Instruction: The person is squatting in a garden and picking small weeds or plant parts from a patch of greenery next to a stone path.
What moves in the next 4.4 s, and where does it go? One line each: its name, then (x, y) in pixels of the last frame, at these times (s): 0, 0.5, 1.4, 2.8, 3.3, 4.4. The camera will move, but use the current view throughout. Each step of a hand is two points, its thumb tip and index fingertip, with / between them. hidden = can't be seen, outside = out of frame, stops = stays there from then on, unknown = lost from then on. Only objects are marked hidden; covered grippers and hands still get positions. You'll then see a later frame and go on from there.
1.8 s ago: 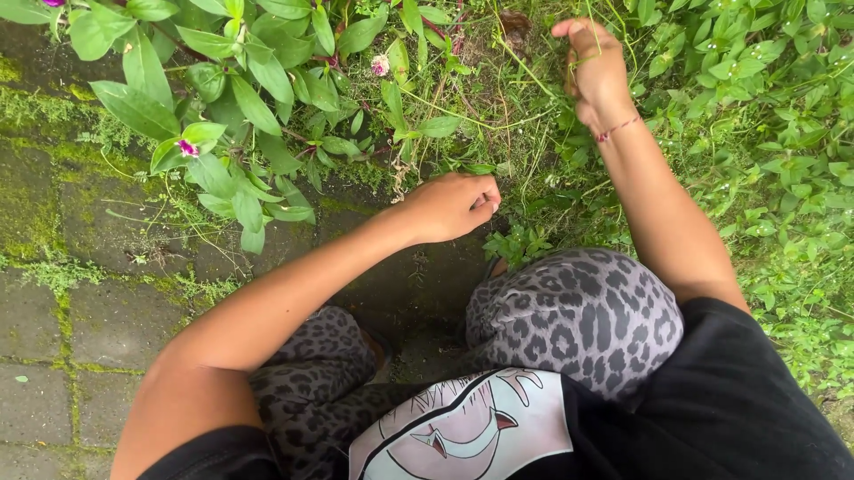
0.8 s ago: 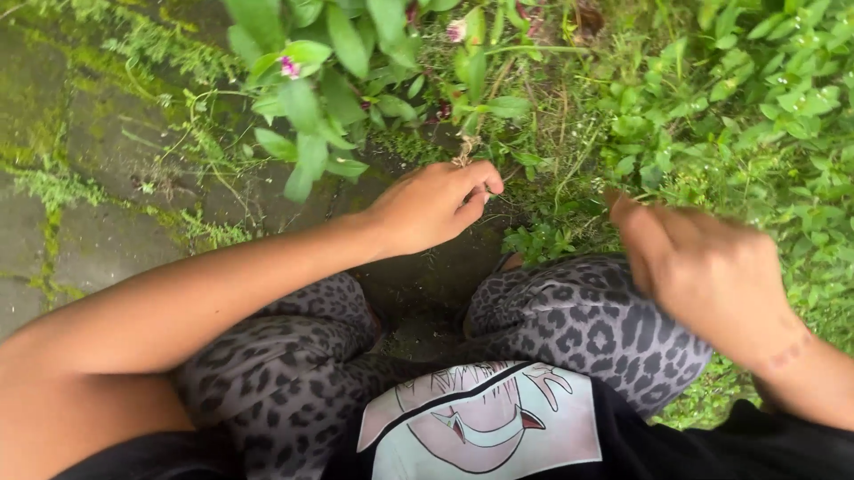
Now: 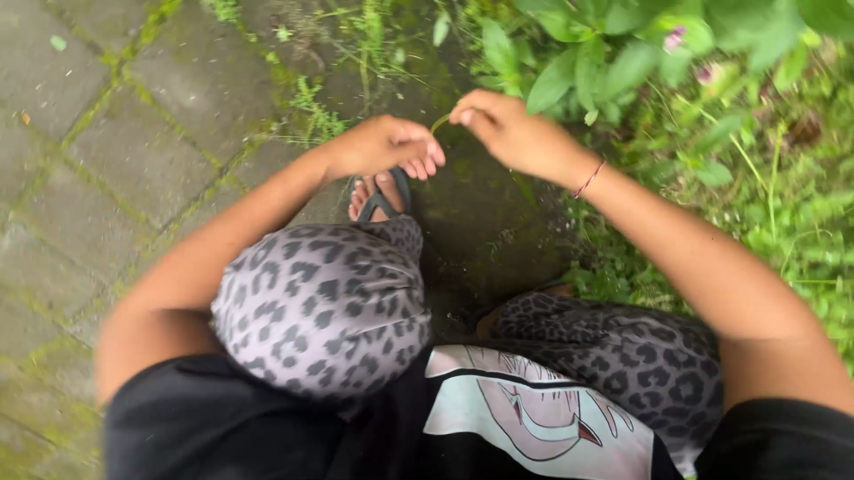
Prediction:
thin green weed stem: (440, 123) (360, 55) hidden hidden hidden hidden
left hand: (429, 143)/(439, 159) (370, 79)/(372, 70) (591, 242)/(580, 244) (824, 103)/outside (825, 101)/(841, 93) outside/(852, 168)
right hand: (468, 113)/(455, 123) (427, 110)/(425, 85) (652, 223)/(634, 228) outside outside outside

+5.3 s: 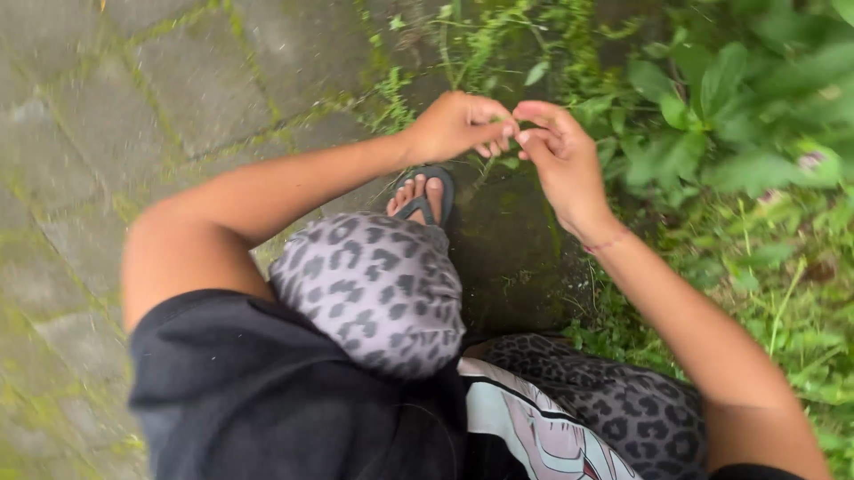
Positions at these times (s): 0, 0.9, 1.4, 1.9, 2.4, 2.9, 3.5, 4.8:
small leafy sprig: (508, 131) (463, 85) hidden hidden hidden hidden hidden hidden
left hand: (513, 134)/(519, 137) (475, 91)/(470, 86) (497, 178)/(495, 192) (589, 273)/(578, 271) (760, 328)/(760, 328) (735, 301)/(761, 282) (721, 299)/(744, 299) (725, 315)/(698, 284)
right hand: (523, 137)/(523, 107) (485, 106)/(488, 80) (500, 186)/(493, 159) (659, 272)/(636, 257) (845, 295)/(851, 272) (807, 301)/(828, 279) (729, 328)/(744, 308) (763, 324)/(749, 303)

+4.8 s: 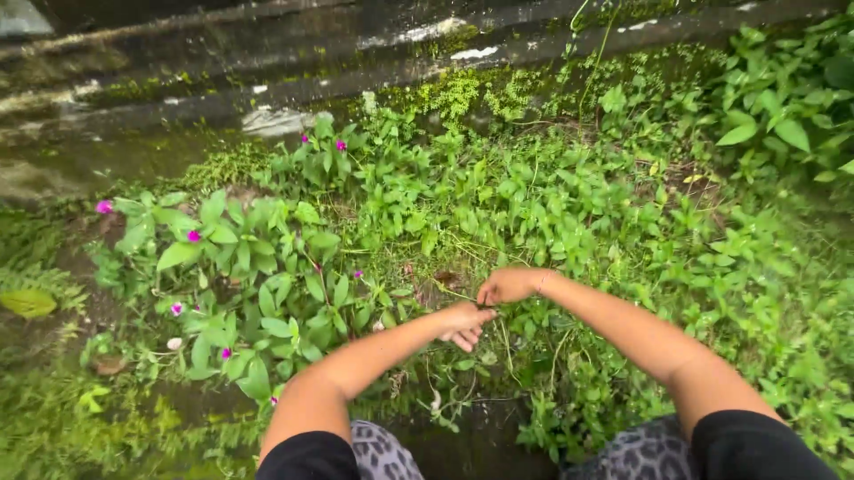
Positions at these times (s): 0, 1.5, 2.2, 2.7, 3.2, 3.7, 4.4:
left hand: (496, 315)/(483, 320) (449, 256)/(456, 264) (444, 268)/(450, 269) (452, 282)/(442, 255) (456, 286)/(459, 287) (462, 291)/(458, 283) (454, 276)/(448, 255)
right hand: (491, 302)/(478, 307) (470, 273)/(465, 276) (485, 266)/(478, 272) (472, 271)/(455, 254) (475, 269)/(470, 270) (472, 273)/(462, 264) (480, 259)/(466, 261)

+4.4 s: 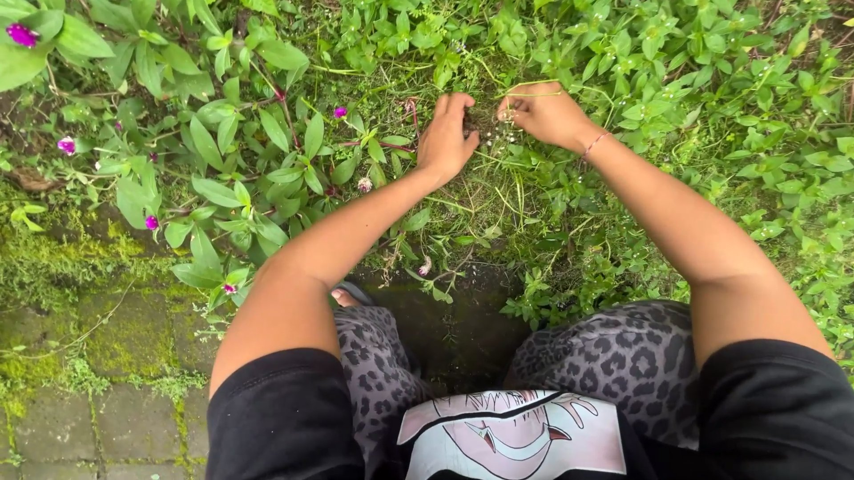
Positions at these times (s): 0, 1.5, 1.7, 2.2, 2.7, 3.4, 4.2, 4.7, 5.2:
long weed stalk with tiny leaves: hidden hidden (466, 62) (478, 64) (483, 62) (488, 69) (479, 44) (501, 37) (501, 85)
left hand: (473, 133)/(471, 102) (444, 87)/(446, 42) (451, 82)/(459, 57) (462, 69)/(467, 63) (467, 67)/(471, 58) (473, 79)/(480, 68) (483, 98)/(488, 78) (503, 78)/(514, 74) (503, 124)/(514, 122)
right hand: (514, 116)/(494, 115) (488, 87)/(477, 60) (471, 73)/(467, 54) (464, 69)/(466, 79) (476, 67)/(475, 60) (483, 73)/(480, 76) (480, 15)/(468, 27) outside/(492, 6) (497, 93)/(493, 96)

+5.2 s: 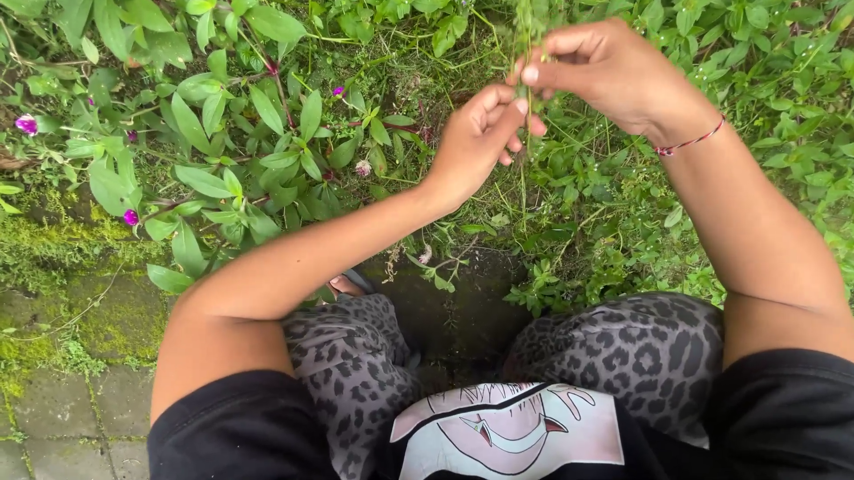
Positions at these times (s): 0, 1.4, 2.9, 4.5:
long weed stalk with tiny leaves: (524, 67) (457, 203) (475, 269) hidden
left hand: (524, 112)/(536, 109) (449, 236)/(466, 226) (450, 271)/(459, 261) (432, 269)/(421, 265)
right hand: (521, 77)/(515, 79) (468, 217)/(482, 218) (488, 293)/(493, 298) (493, 297)/(471, 287)

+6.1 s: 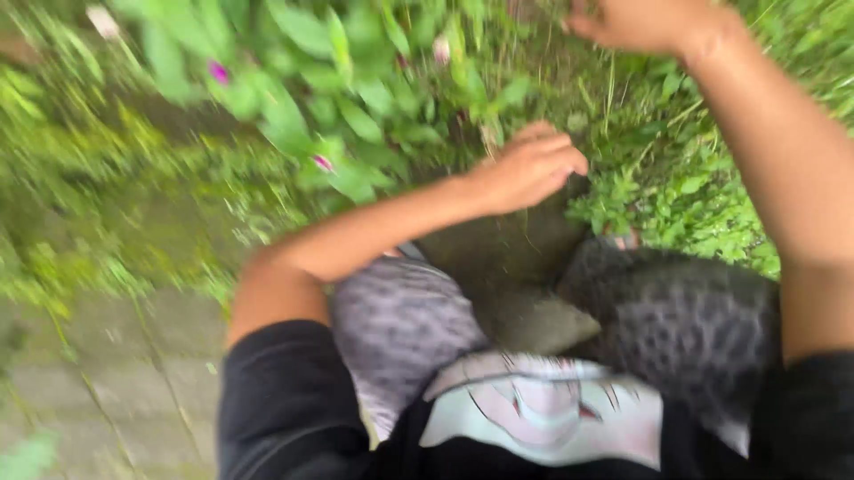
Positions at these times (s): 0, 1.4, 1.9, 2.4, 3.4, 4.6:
left hand: (571, 166)/(585, 172) (520, 118)/(522, 91) (480, 101)/(478, 39) (461, 95)/(471, 50) (480, 103)/(483, 90) (503, 95)/(502, 95)
right hand: (564, 18)/(563, 19) (576, 111)/(560, 105) (515, 100)/(498, 99) (484, 99)/(496, 90) (511, 100)/(504, 86) (528, 87)/(529, 103)

